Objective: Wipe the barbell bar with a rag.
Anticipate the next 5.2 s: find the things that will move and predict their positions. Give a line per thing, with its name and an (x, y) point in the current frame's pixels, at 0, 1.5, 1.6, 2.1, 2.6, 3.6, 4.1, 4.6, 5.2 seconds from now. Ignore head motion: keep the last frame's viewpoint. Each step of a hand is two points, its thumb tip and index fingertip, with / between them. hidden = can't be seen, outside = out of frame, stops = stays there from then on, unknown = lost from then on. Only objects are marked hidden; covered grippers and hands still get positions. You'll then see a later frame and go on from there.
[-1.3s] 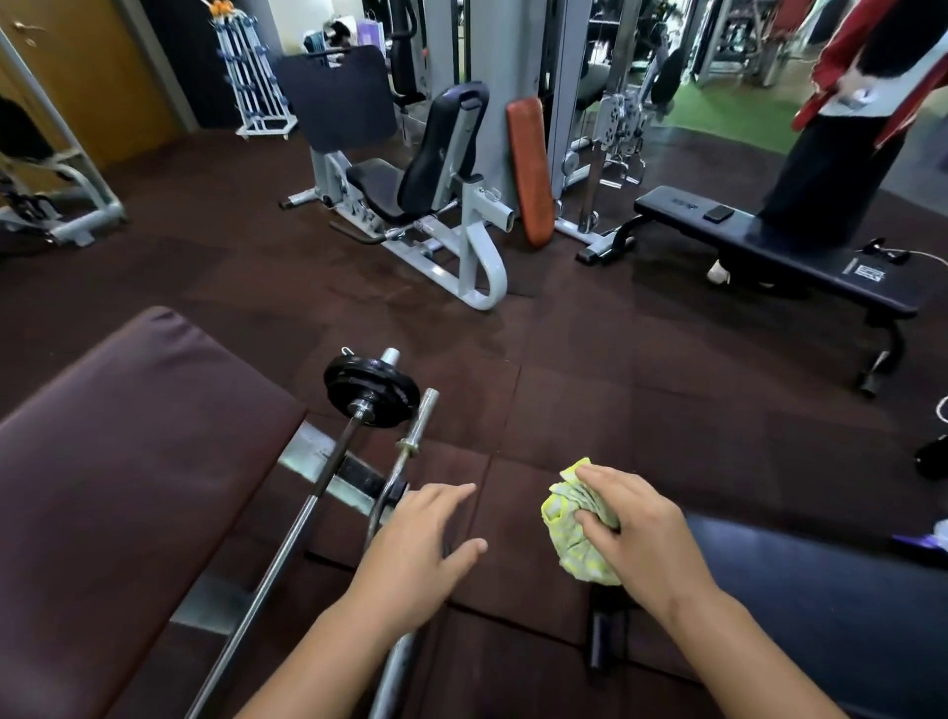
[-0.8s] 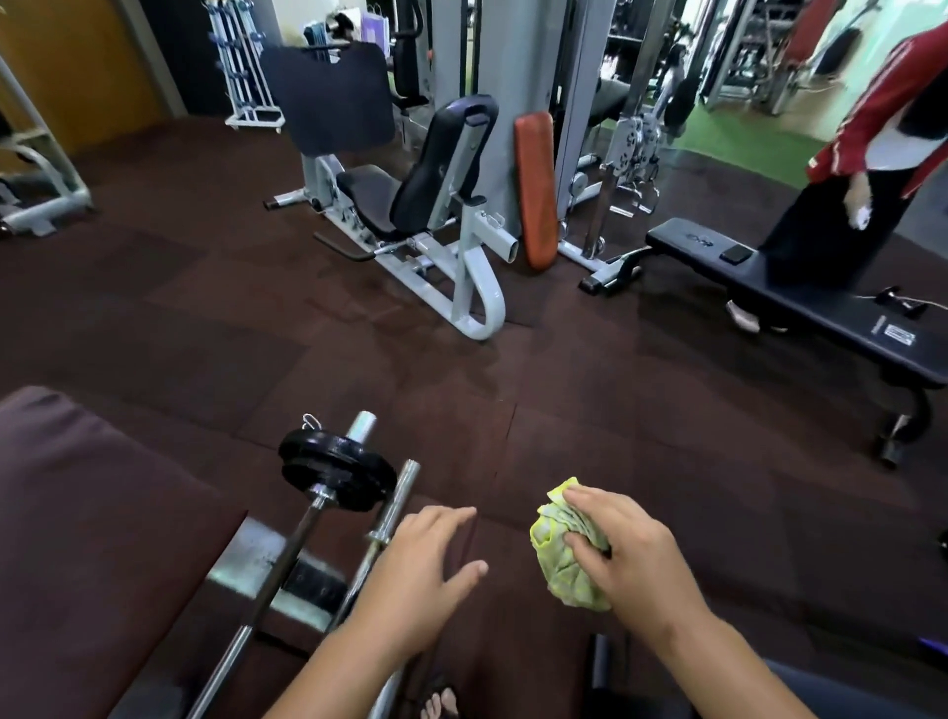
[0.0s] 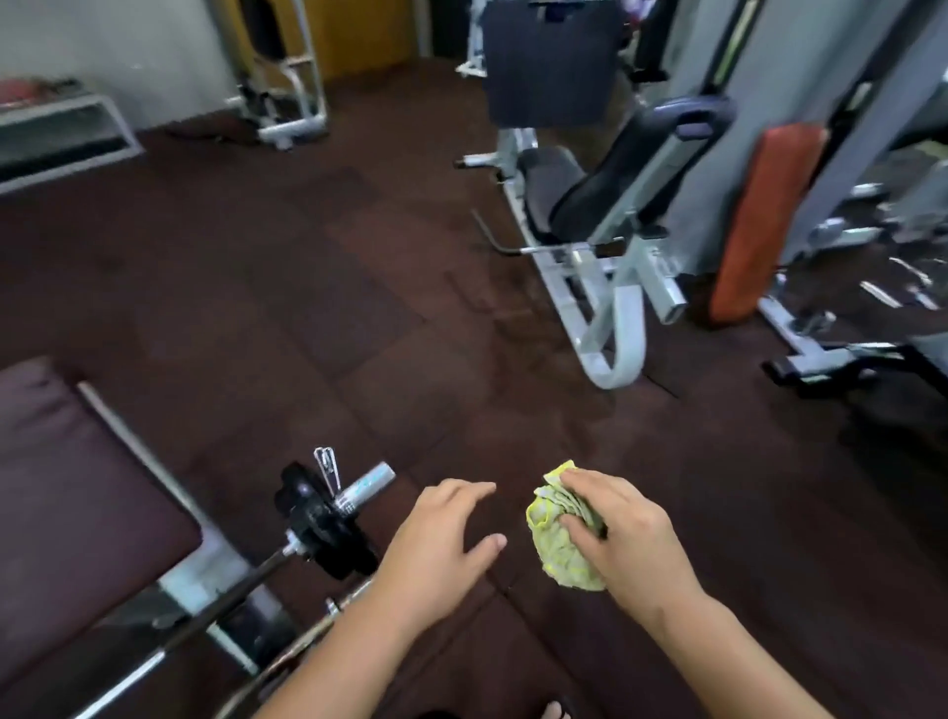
yellow and grey striped rag: (560, 531) (405, 470) (404, 472) (359, 484) (348, 508) (344, 505) (358, 502) (359, 505) (347, 509)
left hand: (505, 533)/(497, 479) (380, 506)/(342, 494) (377, 510)/(338, 498) (357, 508)/(321, 489) (344, 520)/(317, 497) stops
right hand: (570, 530)/(564, 483) (405, 463)/(380, 451) (404, 464)/(379, 452) (365, 478)/(343, 467) (360, 504)/(342, 486) (353, 501)/(346, 489) (353, 492)/(352, 483) (357, 496)/(346, 485) (359, 507)/(340, 491)

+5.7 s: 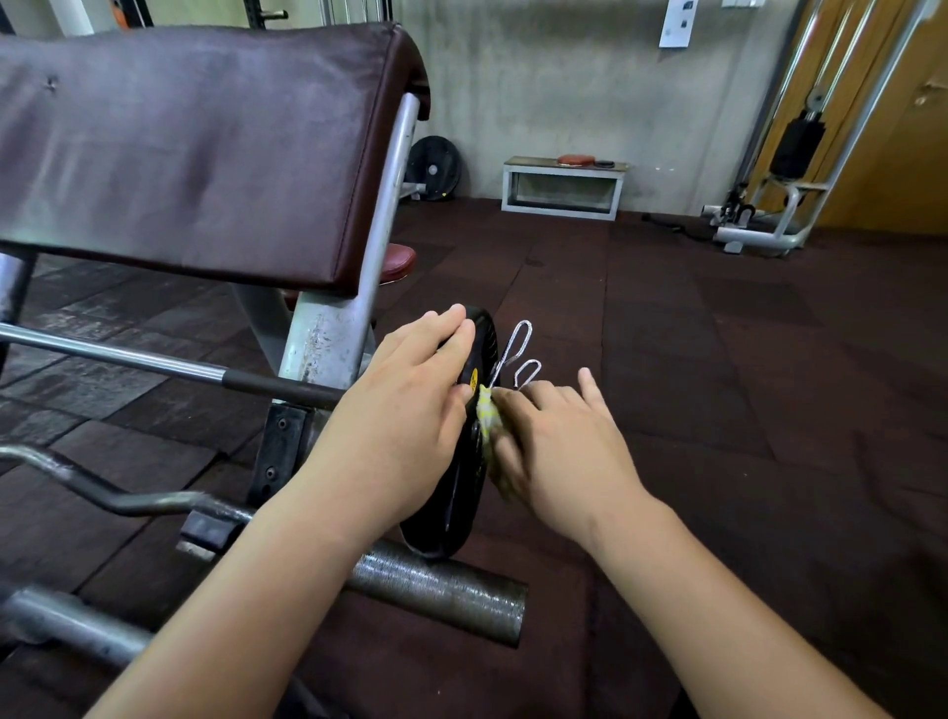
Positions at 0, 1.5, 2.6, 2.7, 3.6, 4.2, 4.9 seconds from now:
yellow and grey striped rag: (489, 427) (494, 432) (550, 354) (533, 315) outside hidden hidden
left hand: (461, 382)/(468, 316) (460, 381)/(468, 311) (464, 371)/(474, 324) (472, 351)/(474, 314) unknown
right hand: (504, 434)/(501, 398) (512, 453)/(507, 403) (559, 359)/(552, 298) (545, 325)/(536, 264) outside unknown

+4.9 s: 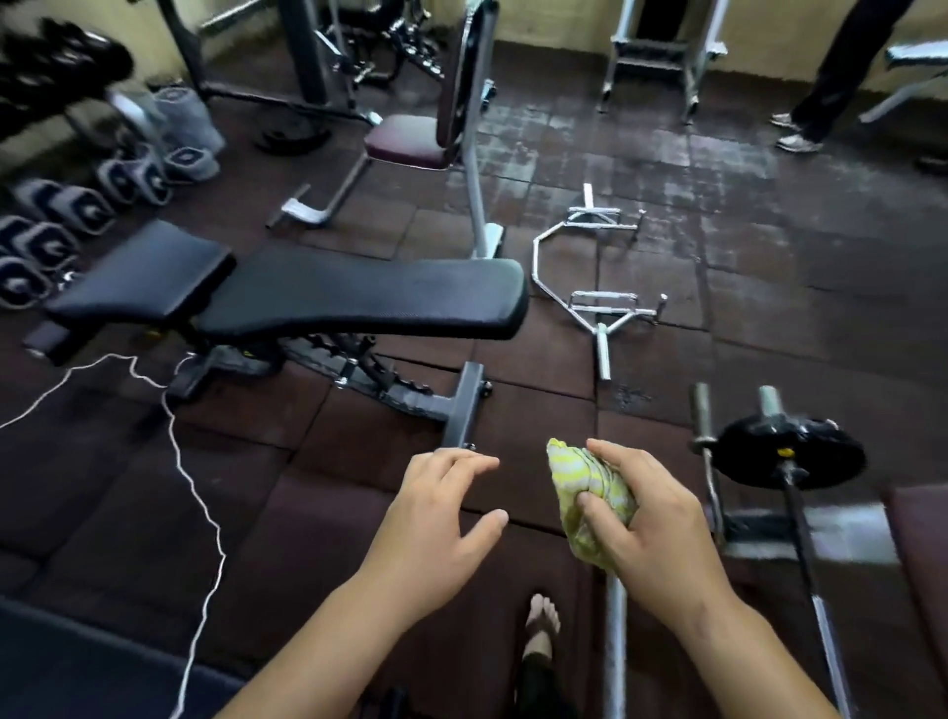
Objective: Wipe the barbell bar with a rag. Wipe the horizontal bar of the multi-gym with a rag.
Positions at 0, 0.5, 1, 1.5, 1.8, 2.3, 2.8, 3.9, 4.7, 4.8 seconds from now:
yellow and grey striped rag: (584, 497) (494, 328) (364, 275) (131, 246) (22, 241) outside outside outside outside outside
left hand: (503, 511)/(503, 460) (451, 356)/(431, 322) (327, 320)/(305, 294) (74, 289)/(51, 272) outside outside outside outside outside outside
right hand: (588, 504)/(586, 450) (496, 335)/(480, 296) (371, 278)/(348, 245) (129, 246)/(101, 221) (24, 241)/outside outside outside outside outside outside

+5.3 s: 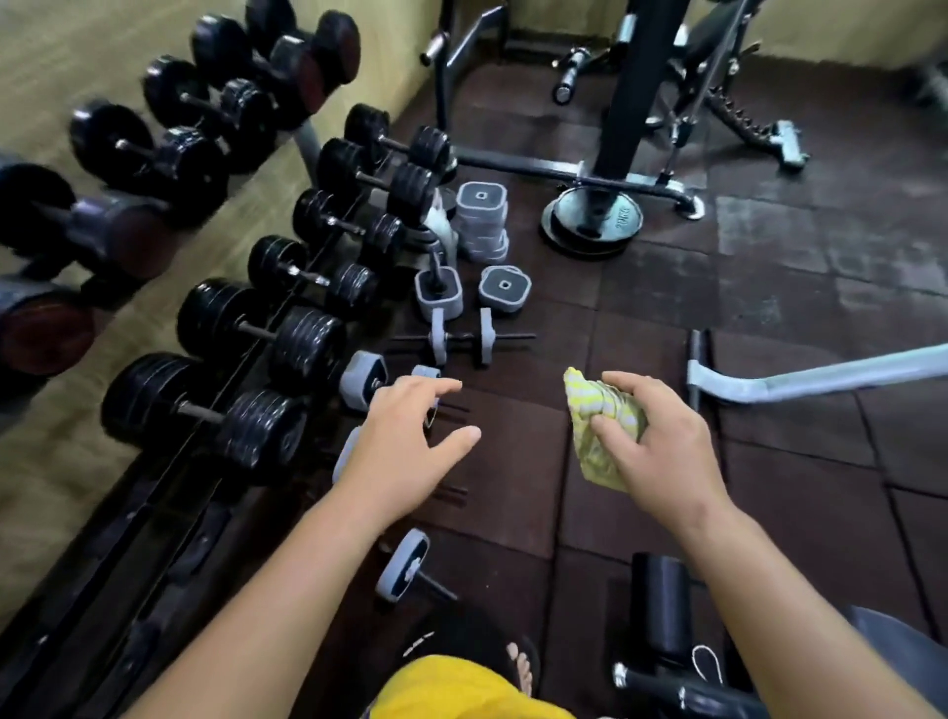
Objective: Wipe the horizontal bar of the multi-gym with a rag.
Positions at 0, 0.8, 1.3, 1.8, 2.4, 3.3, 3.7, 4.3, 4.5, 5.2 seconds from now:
yellow and grey striped rag: (598, 422) (681, 193) (757, 126) (834, 77) (844, 27) outside outside outside outside outside
left hand: (481, 419)/(470, 372) (581, 173)/(581, 153) (683, 100)/(682, 86) (762, 53)/(759, 43) (790, 13)/(791, 4) outside outside outside outside outside
right hand: (605, 418)/(607, 375) (684, 190)/(693, 165) (757, 128)/(767, 107) (837, 76)/(847, 55) (844, 29)/(855, 10) outside outside outside outside outside

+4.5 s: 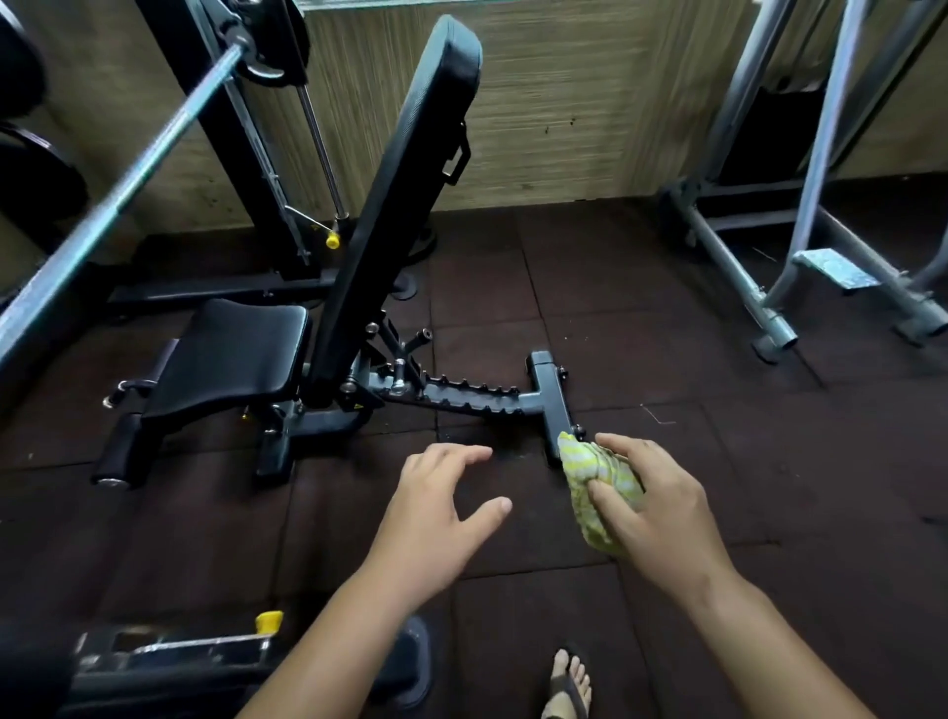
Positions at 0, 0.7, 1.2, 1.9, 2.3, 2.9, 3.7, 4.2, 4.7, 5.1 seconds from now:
yellow and grey striped rag: (594, 483) (628, 375) (539, 309) (457, 227) (360, 203) (164, 199) (42, 265) (68, 259) (2, 356) outside
left hand: (507, 499)/(494, 450) (550, 390)/(532, 357) (474, 320)/(462, 295) (418, 234)/(404, 214) (333, 226)/(306, 208) (131, 228)/(86, 211) (55, 314)/outside outside outside outside
right hand: (601, 490)/(595, 444) (629, 377)/(624, 343) (542, 311)/(538, 283) (456, 228)/(449, 204) (359, 205)/(341, 182) (164, 201)/(135, 176) (59, 273)/(22, 271) (77, 241)/(45, 245) (19, 324)/outside outside

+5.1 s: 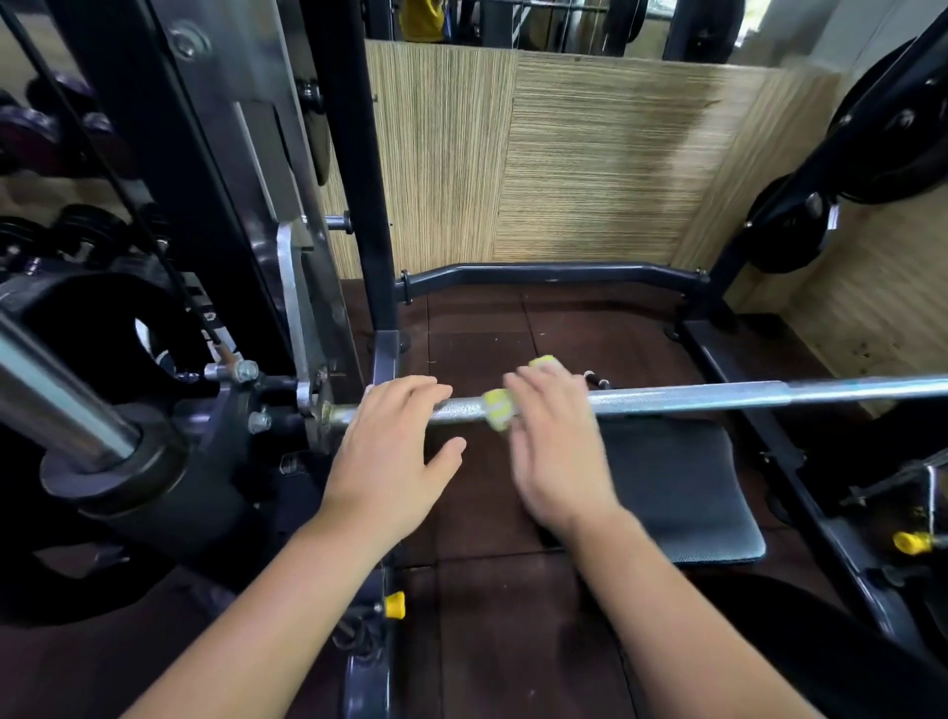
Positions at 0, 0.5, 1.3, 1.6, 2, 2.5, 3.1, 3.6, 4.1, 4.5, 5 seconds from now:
yellow and grey striped rag: (505, 403) (622, 403) (451, 413) (373, 421) (384, 419) (396, 416) (592, 411) (642, 399) (685, 387) (847, 378) (910, 367)
left hand: (456, 438)/(445, 387) (444, 449)/(435, 398) (400, 489)/(384, 424) (382, 516)/(364, 449) (341, 558)/(326, 475) (359, 481)/(292, 392) (452, 469)/(436, 385) (594, 440)/(589, 374) (685, 414)/(679, 362) (758, 400)/(759, 360) (830, 385)/(837, 353)
right hand: (514, 425)/(507, 384) (643, 405)/(636, 378) (472, 419)/(467, 384) (411, 432)/(394, 390) (398, 425)/(389, 392) (418, 423)/(411, 388) (612, 408)/(606, 378) (679, 404)/(670, 372) (692, 406)/(700, 358) (866, 386)/(881, 358) (907, 379)/(935, 360)

